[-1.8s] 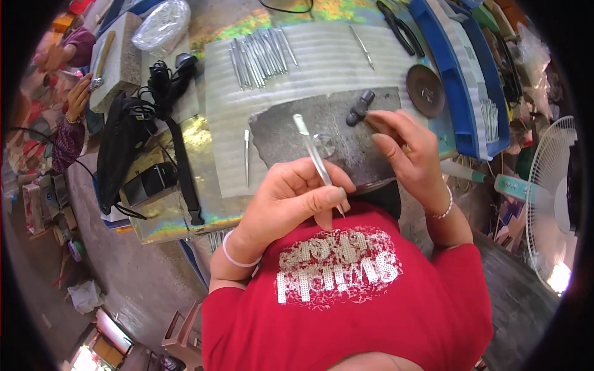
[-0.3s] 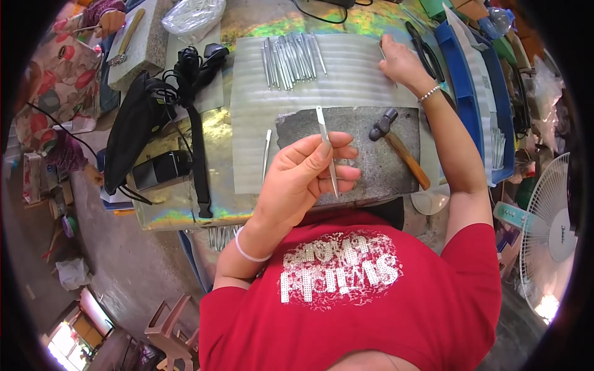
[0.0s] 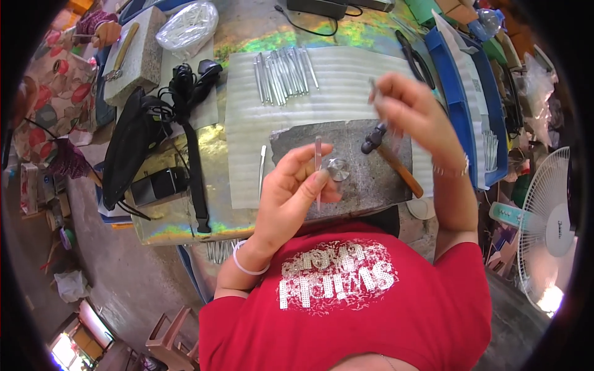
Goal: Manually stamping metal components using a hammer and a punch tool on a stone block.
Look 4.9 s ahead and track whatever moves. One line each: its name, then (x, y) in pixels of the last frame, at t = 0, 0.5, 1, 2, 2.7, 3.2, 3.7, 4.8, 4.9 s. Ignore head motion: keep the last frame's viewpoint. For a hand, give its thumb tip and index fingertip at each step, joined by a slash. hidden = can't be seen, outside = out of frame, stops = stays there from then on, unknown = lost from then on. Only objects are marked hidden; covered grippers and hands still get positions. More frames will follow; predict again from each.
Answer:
flat tapered silver metal piece: (318, 171) (338, 187) (345, 191) (340, 208) (347, 208) (358, 198) hidden (278, 196) (268, 188)
silver metal piece with needle tip: (381, 109) (357, 179) (362, 189) (347, 200) (352, 207) (371, 194) hidden (447, 123) (439, 113)
left hand: (323, 174)/(328, 149) (336, 196)/(338, 184) (340, 203)/(339, 191) (345, 200)/(342, 194) (360, 188)/(348, 190) (364, 187)/(355, 181) (360, 228)/(360, 224) (288, 203)/(282, 189) (285, 203)/(276, 182)
right hand: (380, 102)/(374, 98) (354, 184)/(355, 176) (351, 197)/(354, 183) (345, 166)/(353, 175) (359, 158)/(361, 170) (368, 156)/(369, 164) (361, 202)/(369, 203) (439, 86)/(432, 91) (438, 66)/(432, 72)

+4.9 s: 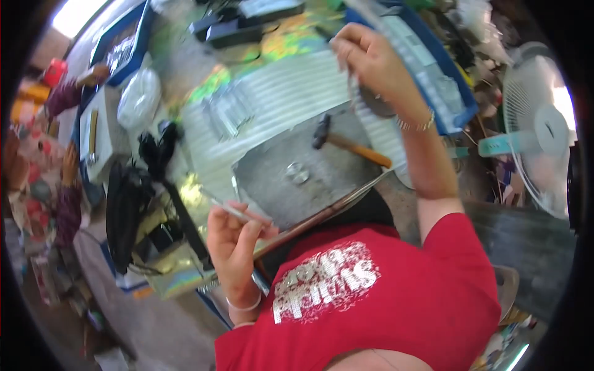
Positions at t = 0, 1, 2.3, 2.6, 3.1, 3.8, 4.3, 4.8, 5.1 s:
ball-peen hammer with wooden handle: (343, 143) (328, 142) (333, 138) (334, 138) (306, 176) (343, 165) (396, 144) (322, 132) (324, 134)
flat tapered silver metal piece: (234, 211) (247, 204) (259, 179) (259, 178) (276, 178) (299, 179) (302, 176) (244, 184) (276, 192)
silver metal piece with needle tip: (351, 83) (312, 80) stops
left hand: (252, 219)/(240, 205) (275, 202)/(272, 195) (284, 179)/(281, 174) (284, 178)/(280, 174) (296, 197)/(298, 183) (299, 181)/(298, 177) (298, 177)/(297, 176) (251, 185)/(260, 179) (282, 187)/(286, 186)
right hand: (334, 43)/(334, 52) (351, 155)/(335, 133) (330, 164)/(323, 152) (331, 161)/(322, 147) (306, 191)/(297, 170) (371, 189)/(337, 155) (392, 178)/(373, 140) (340, 145)/(327, 121) (301, 194)/(293, 176)

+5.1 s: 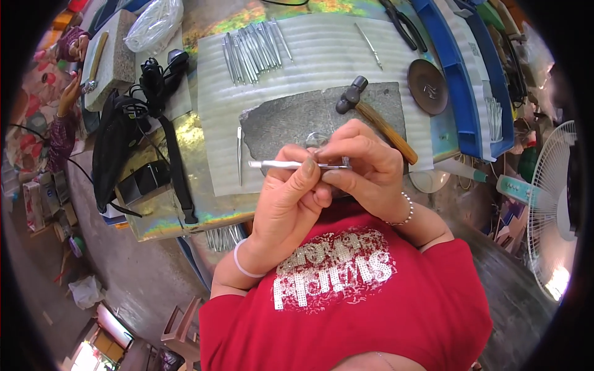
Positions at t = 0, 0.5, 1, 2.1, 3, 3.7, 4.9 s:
flat tapered silver metal piece: (295, 165) (325, 177) (323, 180) (340, 189) (340, 186) (332, 188) (334, 178)
left hand: (304, 161)/(309, 161) (318, 197)/(315, 179) (327, 179)/(323, 174) (340, 185)/(336, 178) (339, 184)/(342, 176) (340, 187)/(329, 180) (332, 178)/(340, 173)
right hand: (324, 176)/(322, 153) (330, 172)/(328, 169) (322, 155)/(319, 159) (334, 162)/(328, 156) (333, 161)/(330, 155) (331, 164)/(326, 155) (327, 160)/(328, 153)

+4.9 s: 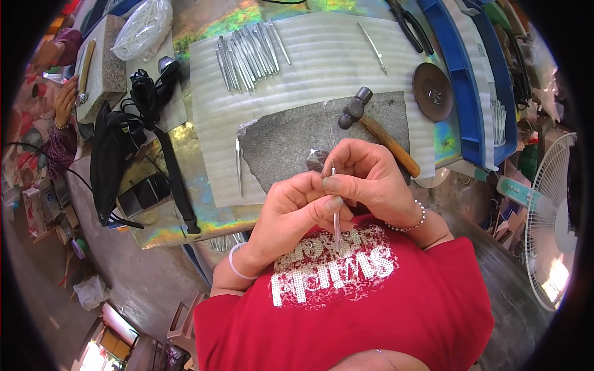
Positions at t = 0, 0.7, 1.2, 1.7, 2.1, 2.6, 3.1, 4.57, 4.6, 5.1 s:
flat tapered silver metal piece: (335, 204) (326, 174) (214, 99) (218, 70) stops
left hand: (333, 199)/(340, 192) (298, 185)/(307, 170) (207, 79)/(214, 81) (215, 58)/(205, 53) (231, 109)/(222, 91) (236, 96)/(223, 89) (226, 109)/(218, 101) (219, 66)/(211, 70) (220, 66)/(212, 70) (227, 96)/(221, 91)
right hand: (327, 183)/(329, 174) (343, 163)/(344, 159) (351, 175)/(348, 153) (345, 187)/(344, 174) (341, 182)/(340, 172) stops

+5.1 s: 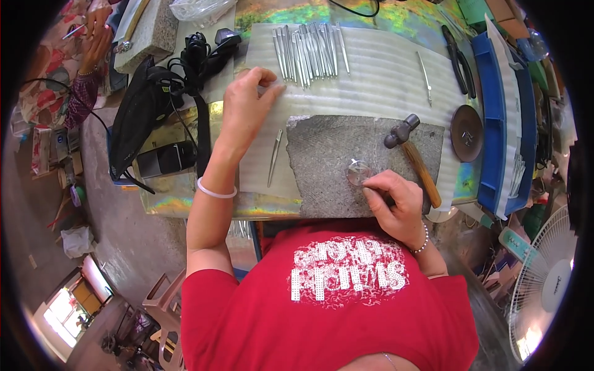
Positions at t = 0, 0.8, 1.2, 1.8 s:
ball-peen hammer with wooden handle: (413, 154) (413, 154) (419, 155) (480, 133)
flat tapered silver metal piece: (275, 158) (275, 158) (280, 155) (309, 193)
left hand: (277, 85)/(272, 78) (261, 148)/(255, 144) (277, 158)/(266, 158) (305, 185)/(308, 177)
right hand: (367, 192)/(369, 185) (413, 182)/(423, 166) (423, 174)/(429, 147) (471, 141)/(473, 140)

